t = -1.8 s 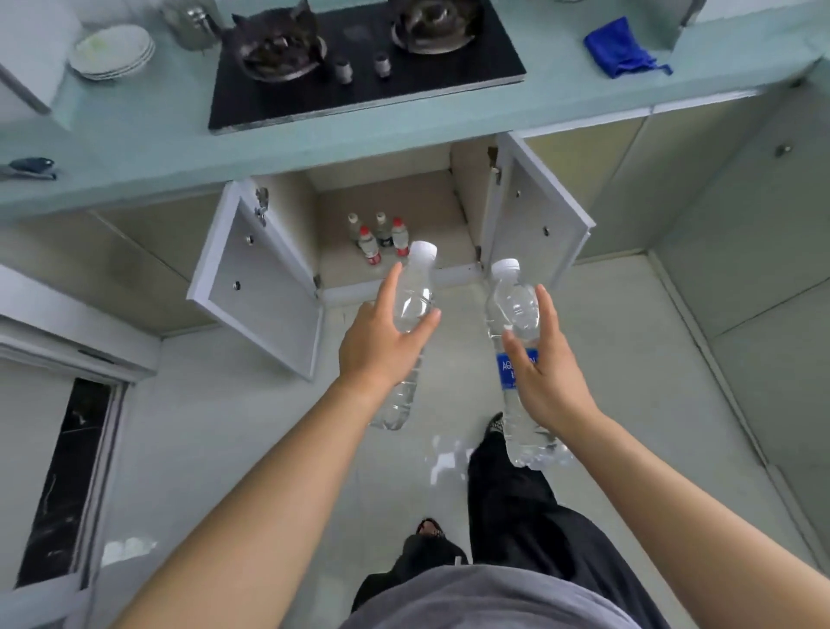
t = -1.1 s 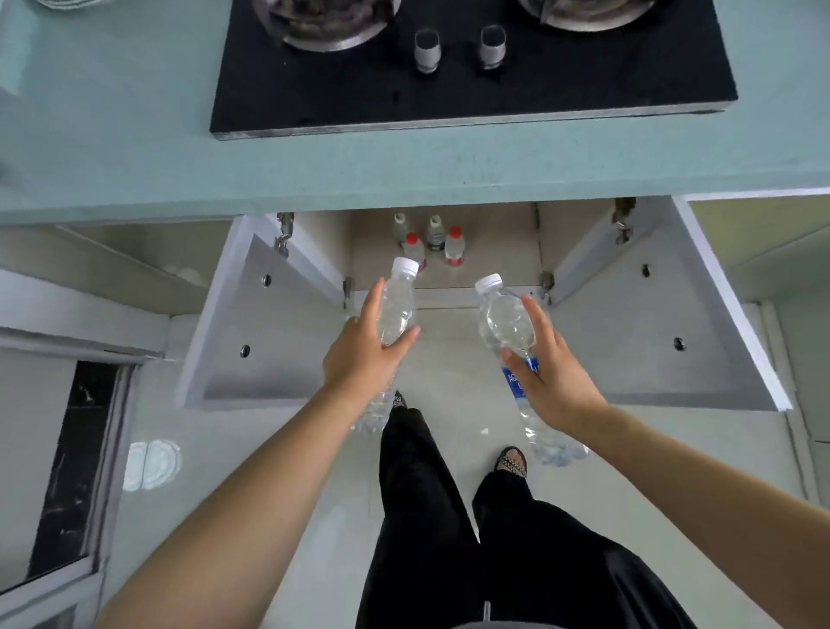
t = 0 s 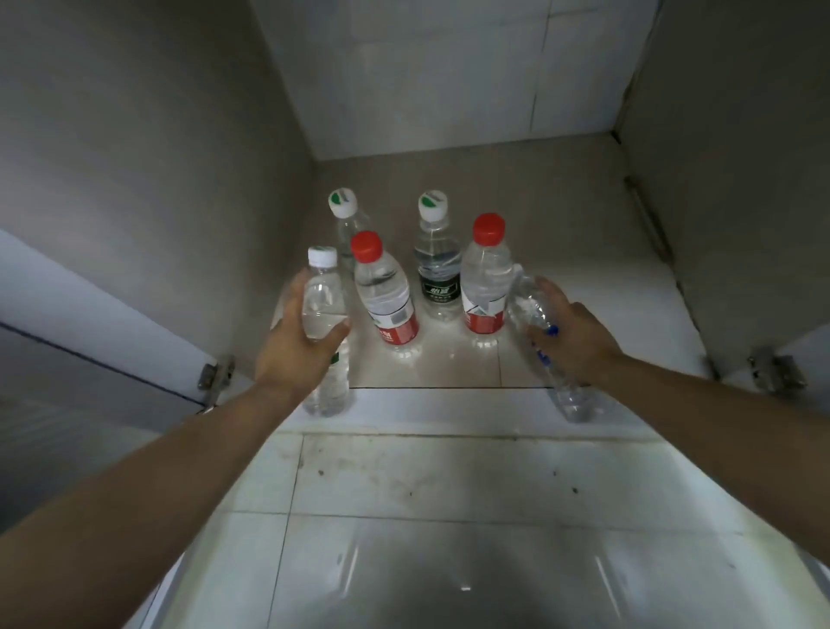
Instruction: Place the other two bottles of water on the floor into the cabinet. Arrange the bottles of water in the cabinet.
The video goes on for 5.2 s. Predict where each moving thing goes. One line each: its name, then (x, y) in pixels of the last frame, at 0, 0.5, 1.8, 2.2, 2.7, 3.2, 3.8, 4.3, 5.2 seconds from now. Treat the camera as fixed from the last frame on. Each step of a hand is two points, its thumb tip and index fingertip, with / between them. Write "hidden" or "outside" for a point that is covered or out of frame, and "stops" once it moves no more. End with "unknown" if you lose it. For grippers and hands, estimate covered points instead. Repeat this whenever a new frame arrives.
clear water bottle with white-green cap: (326, 332) (335, 300) (340, 319) (330, 321) (304, 319) (315, 327) (423, 339) (437, 329) (306, 311)
blue-label water bottle: (550, 344) (553, 355) (563, 307) (573, 308) stops
red-cap water bottle: (385, 291) (385, 291) (385, 291) (385, 291) (383, 295) (414, 312) (599, 357) (645, 325) (599, 347)
left hand: (349, 316)/(311, 266) (354, 303)/(306, 260) (332, 310)/(303, 275) (331, 303)/(328, 262) (332, 298)/(329, 262) (339, 297)/(337, 269) (433, 308)/(442, 276) (437, 300)/(434, 255) (331, 289)/(327, 256)
right hand: (526, 323)/(536, 277) (528, 340)/(550, 292) (548, 327)/(586, 261) (559, 292)/(596, 231) (356, 277)/(356, 226) (401, 286)/(404, 250) (613, 329)/(613, 281) (664, 299)/(675, 254) (398, 215)/(405, 177)

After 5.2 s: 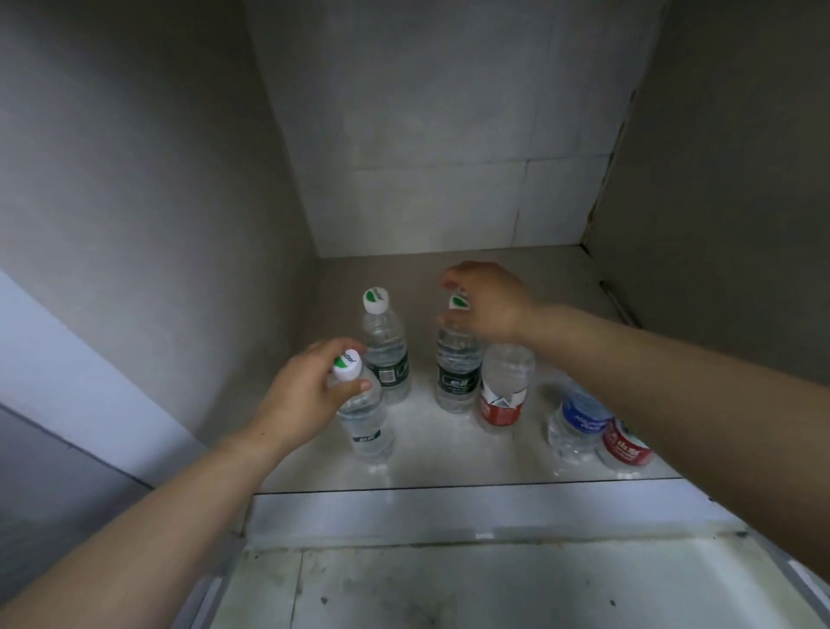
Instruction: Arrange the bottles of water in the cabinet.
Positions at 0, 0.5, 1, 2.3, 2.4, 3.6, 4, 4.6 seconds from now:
clear water bottle with white-green cap: (362, 407) (345, 418) (330, 408) (334, 414) stops
red-cap water bottle: (506, 380) (506, 380) (506, 380) (506, 380) (506, 380) (506, 375) (531, 373) (540, 387)
green-label water bottle: (458, 353) (447, 381) (411, 389) (401, 387) stops
green-label water bottle: (385, 348) (385, 348) (385, 348) (453, 341) (459, 351) (455, 383) stops
left hand: (368, 383)/(365, 351) (358, 389)/(353, 357) (334, 375)/(330, 343) (353, 356)/(337, 312) (367, 345)/(350, 300) (405, 356)/(405, 321) stops
right hand: (436, 313)/(438, 280) (442, 342)/(437, 313) (401, 355)/(390, 326) (441, 305)/(430, 278) (451, 315)/(442, 288) (502, 348)/(492, 315) (536, 338)/(518, 320) (450, 357)/(433, 324)

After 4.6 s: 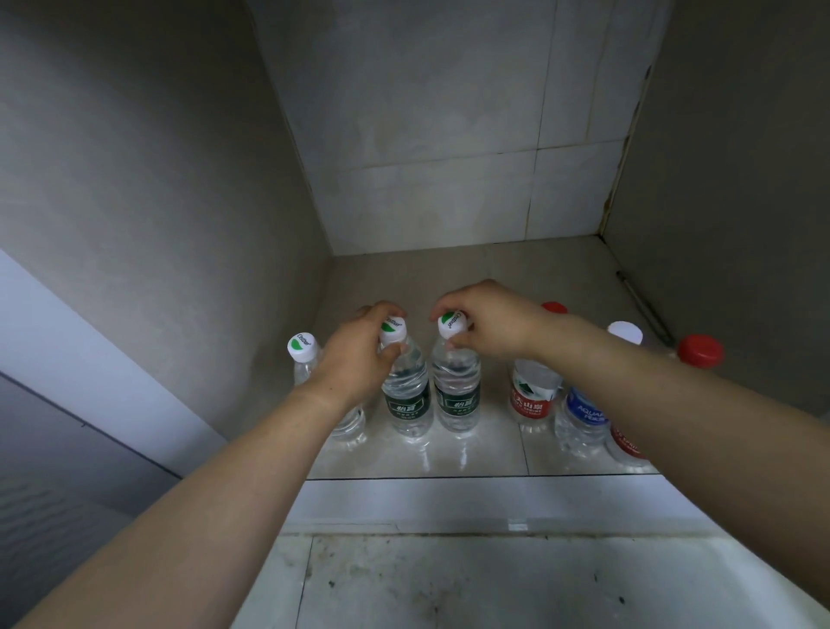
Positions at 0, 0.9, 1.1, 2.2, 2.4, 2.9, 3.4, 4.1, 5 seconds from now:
clear water bottle with white-green cap: (329, 398) (329, 398) (318, 392) (301, 382) (301, 381) (308, 387) (322, 381) stops
blue-label water bottle: (593, 399) (593, 399) (593, 399) (593, 399) (593, 399) (593, 399) (593, 390) (525, 327) (546, 357)
red-cap water bottle: (537, 376) (531, 363) (498, 325) (340, 326) (338, 327) (339, 320) stops
left hand: (401, 344)/(404, 313) (342, 340)/(337, 310) (312, 350)/(314, 323) (310, 353)/(311, 326) (311, 358)/(311, 330) (322, 357)/(312, 321) (405, 347)/(410, 310) (394, 329)/(391, 302) (442, 325)/(437, 299)
right hand: (445, 346)/(430, 315) (532, 334)/(530, 314) (489, 289)/(480, 257) (331, 300)/(327, 280) (325, 303)/(324, 283) (364, 303)/(370, 260) (593, 365)/(586, 334) (518, 274)/(511, 248) (541, 313)/(531, 291)

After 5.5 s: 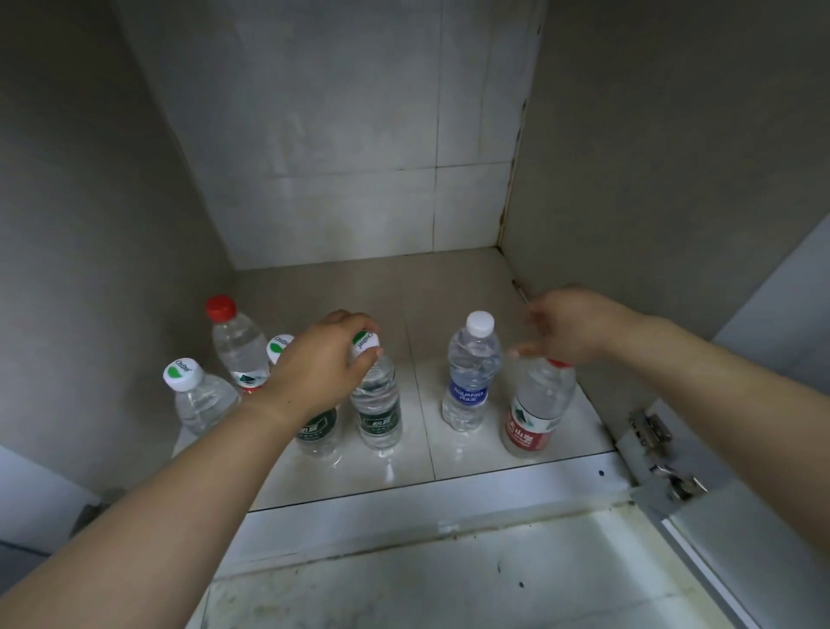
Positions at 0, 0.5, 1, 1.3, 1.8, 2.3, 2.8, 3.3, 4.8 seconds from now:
clear water bottle with white-green cap: (207, 406) (207, 406) (207, 406) (186, 422) (190, 419) (205, 409) stops
blue-label water bottle: (471, 372) (471, 372) (471, 372) (471, 372) (471, 372) (471, 372) (470, 371) (428, 351) (362, 336)
red-cap water bottle: (538, 405) (540, 365) (371, 284) (314, 312) (294, 333) (291, 325) stops
left hand: (373, 348)/(377, 327) (371, 344)/(365, 316) (223, 365)/(227, 338) (195, 370)/(203, 349) (201, 376)/(207, 353) (225, 357)/(227, 331) (296, 364)/(295, 328) stops
right hand: (507, 354)/(528, 334) (543, 319)/(543, 300) (368, 248)/(359, 216) (295, 282)/(286, 252) (289, 312)/(280, 290) (318, 308)/(321, 269) (467, 337)/(470, 317) (415, 305)/(413, 281) (369, 358)/(359, 339)

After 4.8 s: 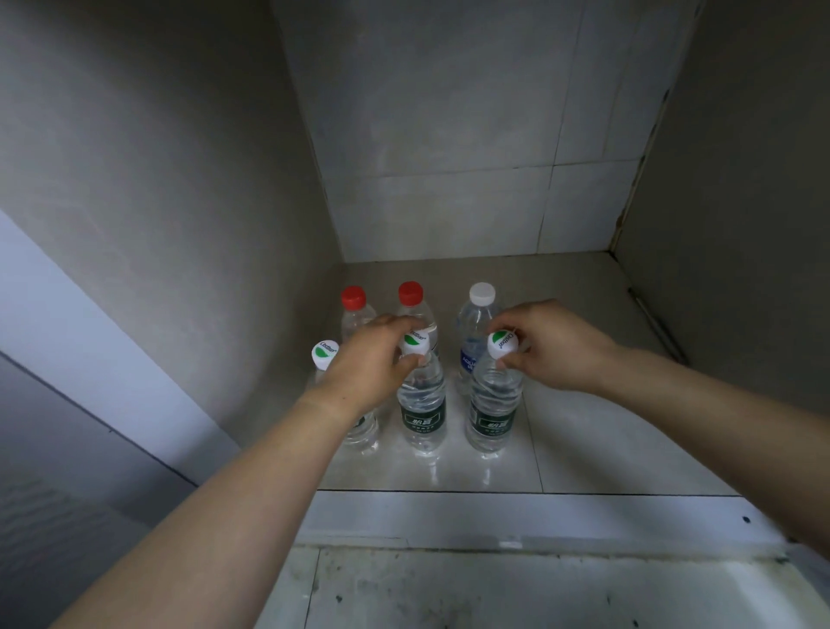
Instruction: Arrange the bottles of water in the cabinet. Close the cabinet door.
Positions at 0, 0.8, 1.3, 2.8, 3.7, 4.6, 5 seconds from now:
green-label water bottle: (420, 394) (402, 340) (402, 340) hidden hidden hidden hidden
cabinet door: (65, 499) (65, 499) (65, 499) hidden hidden hidden outside
left hand: (420, 358)/(427, 320) (419, 338)/(385, 280) unknown
right hand: (500, 359)/(488, 338) (665, 452)/(662, 330) unknown

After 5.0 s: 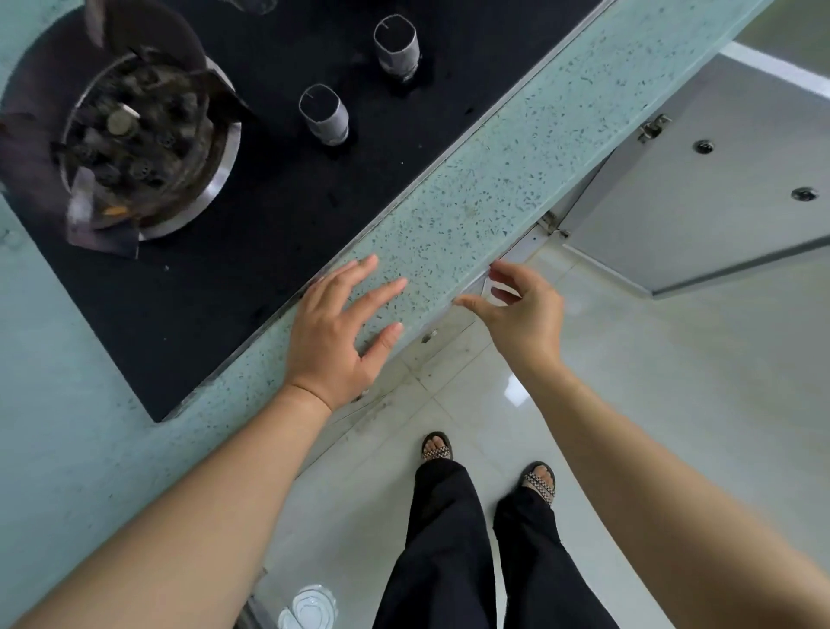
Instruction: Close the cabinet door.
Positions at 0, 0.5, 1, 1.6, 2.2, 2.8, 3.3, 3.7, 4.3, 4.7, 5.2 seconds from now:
cabinet door: (396, 363) (427, 342) stops
cabinet door: (720, 182) (720, 182) (720, 182) (720, 182) (720, 182) (720, 182) (737, 214) (697, 220) (617, 259) (592, 234) (571, 235)
left hand: (396, 316)/(400, 276) (400, 324)/(402, 279) (644, 459)/(631, 338) outside outside outside/(761, 77) (806, 70)/(759, 76) (789, 87)/(744, 91) (712, 134)/(690, 128) (653, 236)/(635, 237) (583, 277)/(563, 277)
right hand: (453, 295)/(486, 261) (489, 350)/(549, 288) (821, 553)/outside outside outside outside outside outside outside (709, 57)/(658, 52) (678, 74)/(641, 56)

